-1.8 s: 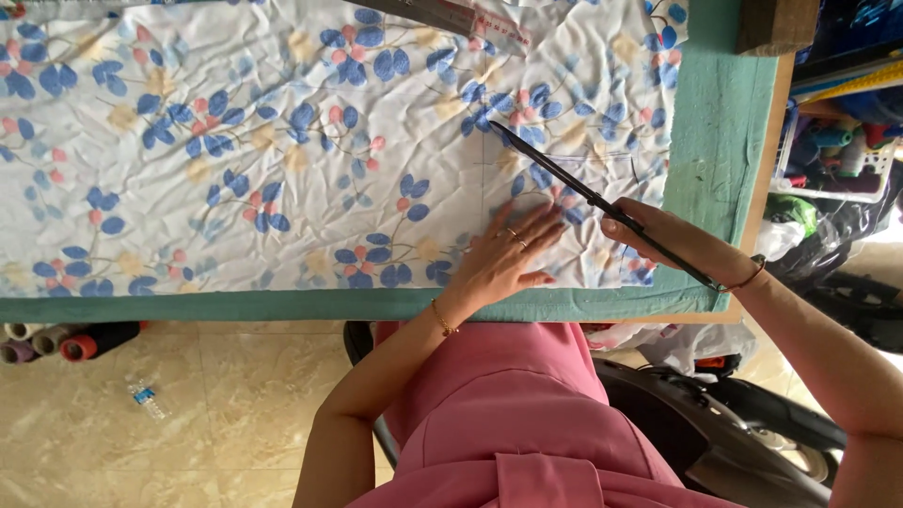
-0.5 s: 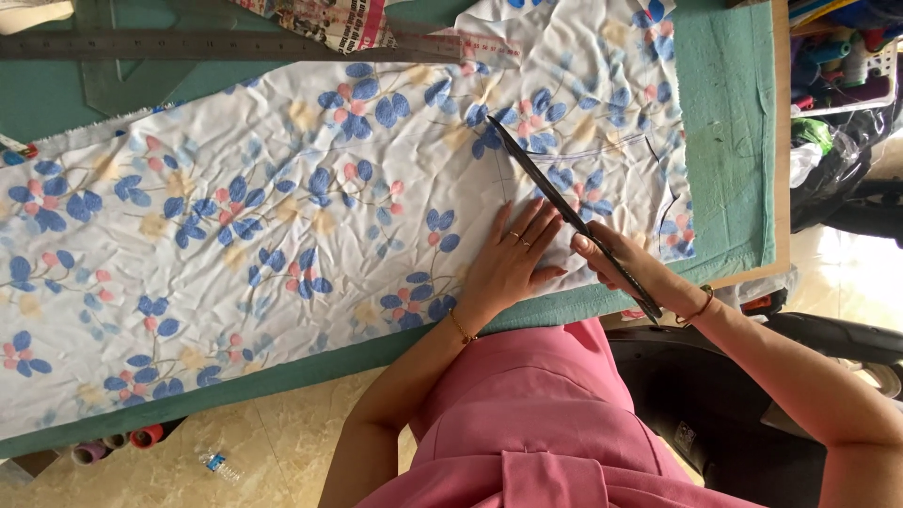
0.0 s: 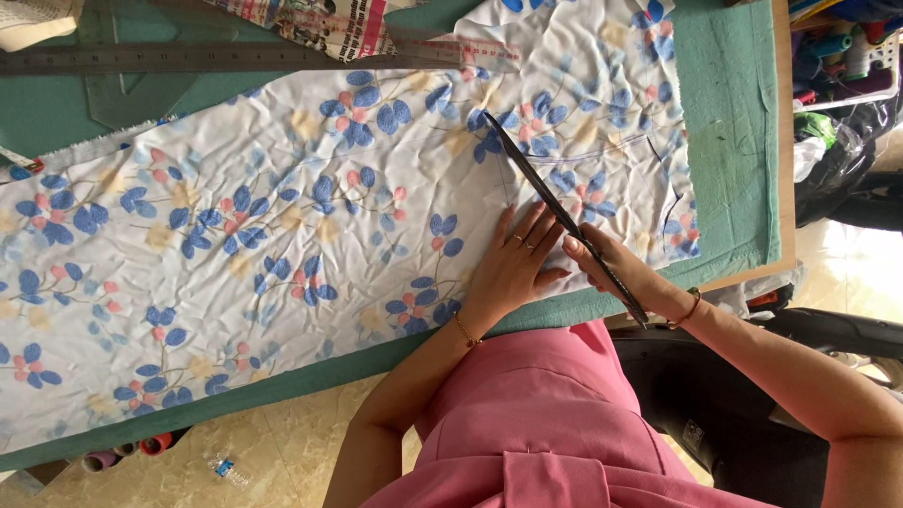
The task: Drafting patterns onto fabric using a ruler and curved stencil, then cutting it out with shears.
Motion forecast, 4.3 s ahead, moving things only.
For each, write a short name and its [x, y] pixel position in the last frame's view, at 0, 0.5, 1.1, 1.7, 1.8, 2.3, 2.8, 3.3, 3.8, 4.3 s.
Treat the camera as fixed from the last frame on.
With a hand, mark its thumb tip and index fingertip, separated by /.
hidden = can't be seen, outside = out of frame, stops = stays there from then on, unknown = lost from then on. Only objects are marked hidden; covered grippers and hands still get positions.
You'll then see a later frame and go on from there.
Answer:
large black tailor's shears: [566, 219] [556, 216] [563, 206] [644, 120] [653, 95] [629, 36] [618, 28] [617, 27] [597, 32] [562, 44]
left hand: [570, 275]/[561, 220] [570, 272]/[559, 223] [577, 268]/[563, 214] [590, 182]/[549, 130] [595, 171]/[546, 122] [612, 152]/[562, 107] [614, 146]/[563, 102] [617, 145]/[565, 100] stops
right hand: [567, 241]/[568, 248] [561, 235]/[551, 245] [571, 219]/[569, 244] [670, 123]/[644, 160] [675, 94]/[652, 131] [658, 45]/[636, 66] [656, 35]/[631, 55] [654, 25]/[634, 47] [623, 35]/[615, 60] [600, 50]/[573, 62]

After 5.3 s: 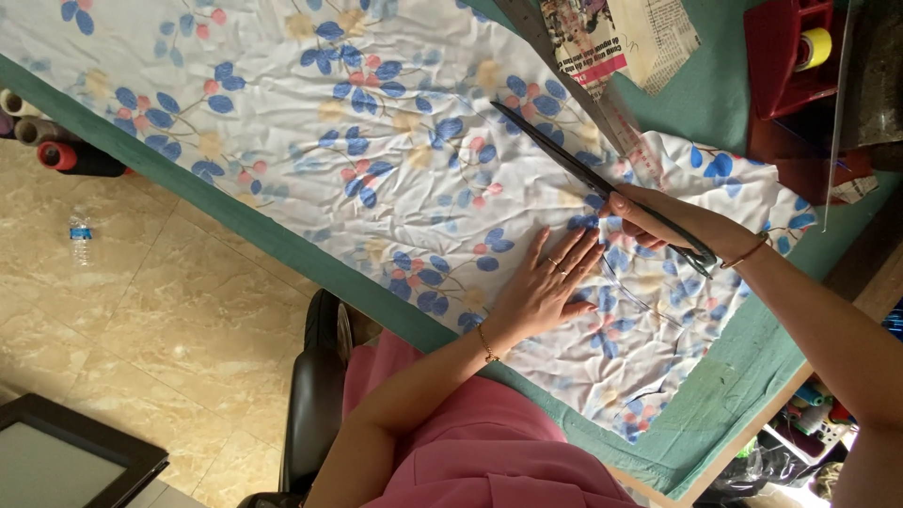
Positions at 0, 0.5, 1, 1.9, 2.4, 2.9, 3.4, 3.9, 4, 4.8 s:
large black tailor's shears: [601, 186] [571, 158] [538, 131] [495, 108] [473, 87] [435, 64] [397, 30] outside outside outside
left hand: [598, 310]/[601, 244] [596, 307]/[600, 241] [593, 297]/[595, 233] [439, 196]/[423, 136] [430, 185]/[413, 121] [427, 182]/[410, 120] [427, 178]/[408, 115] [435, 173]/[417, 109] [438, 170]/[420, 107] [451, 161]/[432, 93]
right hand: [617, 201]/[607, 223] [586, 174]/[576, 197] [551, 150]/[545, 173] [498, 127]/[509, 147] [476, 100]/[487, 129] [434, 75]/[455, 103] [398, 43]/[421, 74] [380, 4]/[407, 51] outside/[404, 45] outside

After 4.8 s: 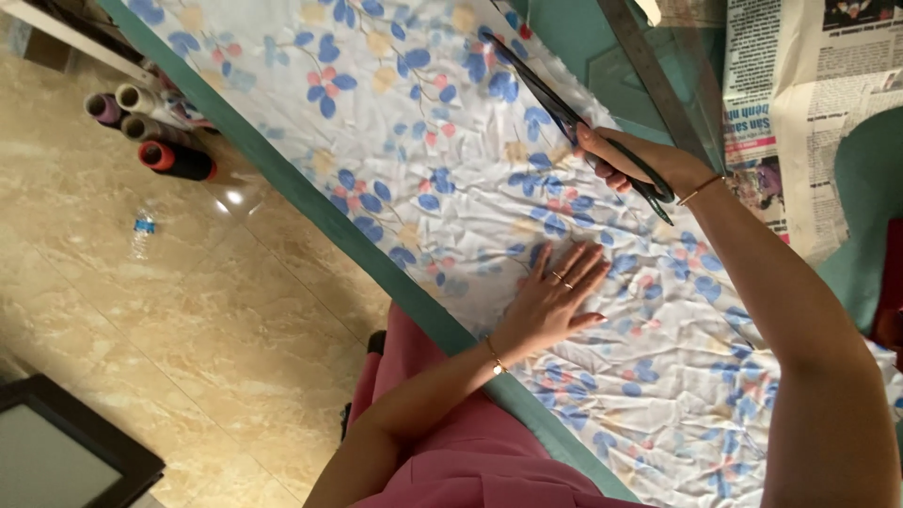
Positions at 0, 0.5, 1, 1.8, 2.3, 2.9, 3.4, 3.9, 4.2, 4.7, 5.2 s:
large black tailor's shears: [576, 124] [570, 114] [560, 119] [530, 88] [503, 59] [468, 20] outside outside outside outside outside
left hand: [605, 320]/[607, 261] [586, 316]/[604, 259] [498, 200]/[490, 141] [491, 192]/[483, 136] [491, 190]/[482, 134] [490, 187]/[479, 129] [492, 185]/[479, 126] stops
right hand: [581, 130]/[584, 166] [581, 115]/[563, 158] [566, 131]/[561, 159] [531, 96]/[540, 130] [506, 65]/[513, 105] [467, 23]/[486, 70] outside/[458, 36] outside/[433, 11] outside/[419, 6] outside outside

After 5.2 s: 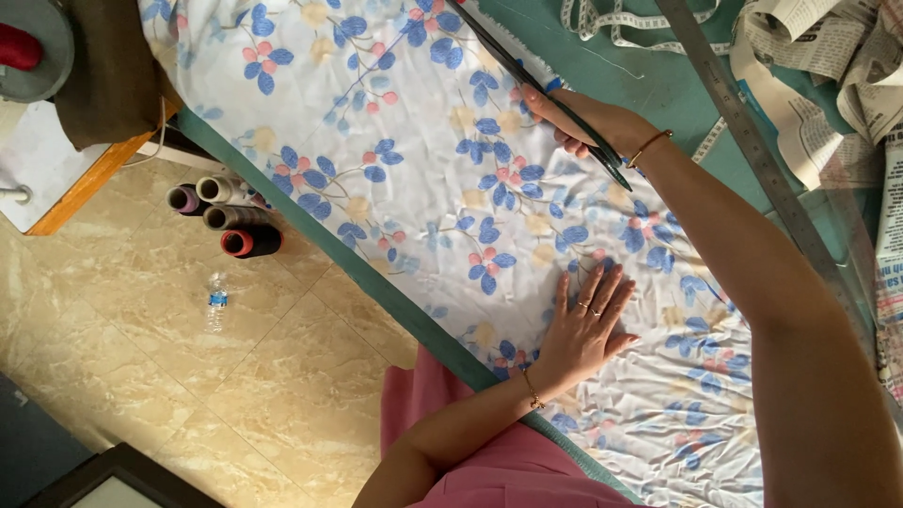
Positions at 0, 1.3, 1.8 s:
large black tailor's shears: [536, 86] [518, 63] [517, 64]
right hand: [532, 91]/[532, 124] [509, 71]/[530, 112] [505, 76]/[533, 110]

